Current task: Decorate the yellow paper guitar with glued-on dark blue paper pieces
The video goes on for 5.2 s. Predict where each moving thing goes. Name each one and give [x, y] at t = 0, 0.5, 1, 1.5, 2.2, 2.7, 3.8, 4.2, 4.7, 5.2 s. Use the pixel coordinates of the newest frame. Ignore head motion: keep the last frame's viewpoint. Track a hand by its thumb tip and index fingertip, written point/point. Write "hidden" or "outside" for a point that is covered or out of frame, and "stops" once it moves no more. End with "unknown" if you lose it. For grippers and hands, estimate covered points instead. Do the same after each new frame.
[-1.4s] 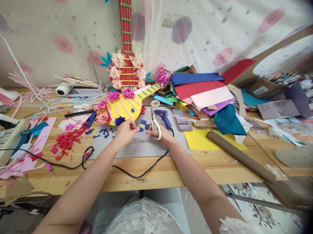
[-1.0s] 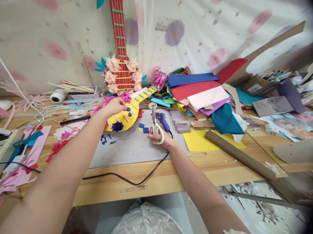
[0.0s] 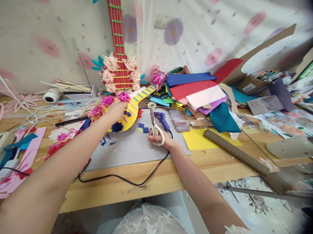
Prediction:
white-handled scissors: [155, 127] [156, 126] [157, 126] [158, 126] [154, 124] [150, 123] [131, 137] [130, 137] [125, 138] [120, 142]
small dark blue paper piece: [146, 130] [146, 130] [147, 130] [147, 129] [142, 134] [138, 133] [120, 126] [119, 127] [113, 129] [105, 135]
left hand: [123, 112]/[127, 110] [142, 134]/[144, 132] [146, 132]/[146, 133] [145, 131]/[146, 131] [142, 132]/[142, 133] [140, 134]/[137, 134] [122, 126]/[119, 126] [119, 127]/[117, 127] [114, 130]/[112, 130] [105, 135]/[103, 135]
right hand: [149, 137]/[151, 136] [151, 135]/[153, 135] [153, 135]/[154, 134] [152, 134]/[154, 134] [144, 134]/[150, 129] [141, 133]/[148, 128] [125, 142]/[133, 145] [124, 142]/[132, 145] [119, 145]/[129, 145] [113, 150]/[124, 148]

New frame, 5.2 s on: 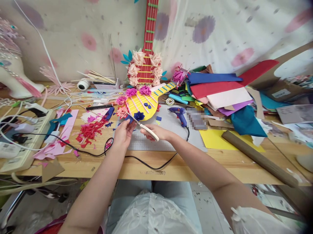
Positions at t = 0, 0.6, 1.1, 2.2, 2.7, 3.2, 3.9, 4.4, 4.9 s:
white-handled scissors: [143, 127] [139, 127] [137, 130] [136, 130] [142, 121] [146, 129] [145, 129] [143, 128] [143, 127]
small dark blue paper piece: [130, 120] [127, 120] [122, 124] [123, 125] [133, 123] [131, 124] stops
left hand: [130, 120]/[129, 120] [127, 121]/[125, 120] [122, 126]/[121, 123] [123, 127]/[123, 125] [133, 124]/[130, 124] [132, 123]/[128, 124] [130, 123]/[126, 123] stops
right hand: [138, 132]/[146, 133] [135, 133]/[142, 133] [132, 135]/[140, 136] [133, 136]/[140, 137] [138, 121]/[140, 129] [144, 138]/[150, 134] [143, 135]/[149, 133] [141, 136]/[146, 129] [140, 135]/[147, 127]

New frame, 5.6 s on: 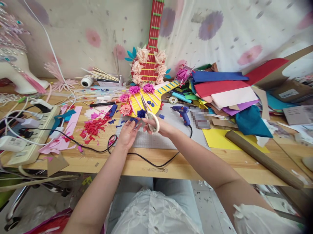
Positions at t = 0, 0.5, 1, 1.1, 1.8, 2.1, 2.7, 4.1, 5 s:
white-handled scissors: [149, 116] [148, 116] [155, 113] [156, 113] [151, 117] [149, 123] [147, 123] [147, 127] [146, 127]
small dark blue paper piece: [134, 120] [136, 120] [144, 119] [144, 119] [137, 113] [136, 109] [136, 112] [135, 117] [134, 119]
left hand: [136, 121]/[133, 121] [137, 122]/[136, 119] [145, 119]/[143, 119] [145, 118]/[143, 120] [138, 113]/[135, 114] [136, 109]/[134, 110] [137, 111]/[134, 114] [135, 118]/[133, 119] [134, 119]/[131, 120]
right hand: [141, 119]/[144, 124] [138, 120]/[142, 119] [147, 119]/[152, 117] [147, 119]/[153, 118] [145, 121]/[150, 124] [144, 126]/[149, 130] [141, 126]/[147, 129] [143, 131]/[149, 133] [142, 131]/[148, 133]

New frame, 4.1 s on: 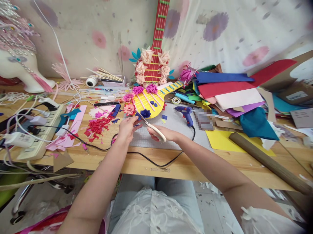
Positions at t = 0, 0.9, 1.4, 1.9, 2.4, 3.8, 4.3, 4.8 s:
right hand: [146, 130]/[152, 133] [146, 130]/[151, 133] [148, 131]/[154, 133] [147, 133]/[153, 134] [146, 133]/[151, 133] [144, 127]/[149, 129] [154, 131]/[160, 128] [153, 131]/[160, 127]

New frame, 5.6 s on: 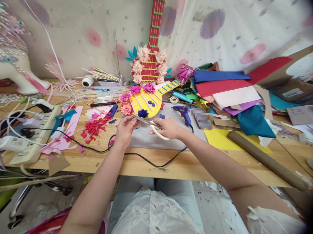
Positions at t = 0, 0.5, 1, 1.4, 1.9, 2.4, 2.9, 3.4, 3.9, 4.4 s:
white-handled scissors: [152, 125] [153, 124] [154, 126] [154, 126] [154, 124] [158, 115] [157, 115] [159, 126] stops
small dark blue paper piece: [137, 120] [137, 120] [140, 122] [141, 122] [143, 123] [146, 124] [147, 124] [141, 120] stops
left hand: [137, 120]/[133, 119] [138, 120]/[134, 120] [143, 123]/[139, 121] [143, 124]/[141, 121] [143, 123]/[141, 122] [147, 122]/[143, 123] [151, 125]/[147, 125] [144, 122]/[143, 121] stops
right hand: [149, 131]/[155, 128] [150, 130]/[155, 127] [152, 133]/[158, 126] [152, 131]/[158, 126] [152, 129]/[159, 126] [148, 126]/[155, 122] [147, 126]/[154, 121] [156, 133]/[162, 128] stops

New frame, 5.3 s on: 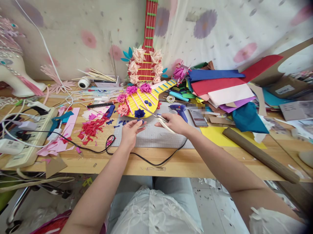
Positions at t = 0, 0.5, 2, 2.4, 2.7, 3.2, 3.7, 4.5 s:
white-handled scissors: [159, 120] [170, 119] [176, 117] [175, 117] [175, 117] [175, 117] [177, 117] [178, 117]
small dark blue paper piece: [141, 121] [149, 121] [164, 121] [153, 107] stops
left hand: [143, 121]/[140, 122] [151, 120]/[148, 119] [162, 117]/[158, 112] [155, 106]/[154, 98] [162, 103]/[155, 97] [154, 103]/[154, 100] [165, 116]/[166, 112] [162, 117]/[163, 117]
right hand: [155, 124]/[163, 124] [165, 120]/[170, 124] [166, 124]/[169, 121] [165, 124]/[168, 121] [165, 124]/[168, 122] [165, 123]/[168, 122] [167, 121]/[169, 121] [168, 120]/[171, 120]

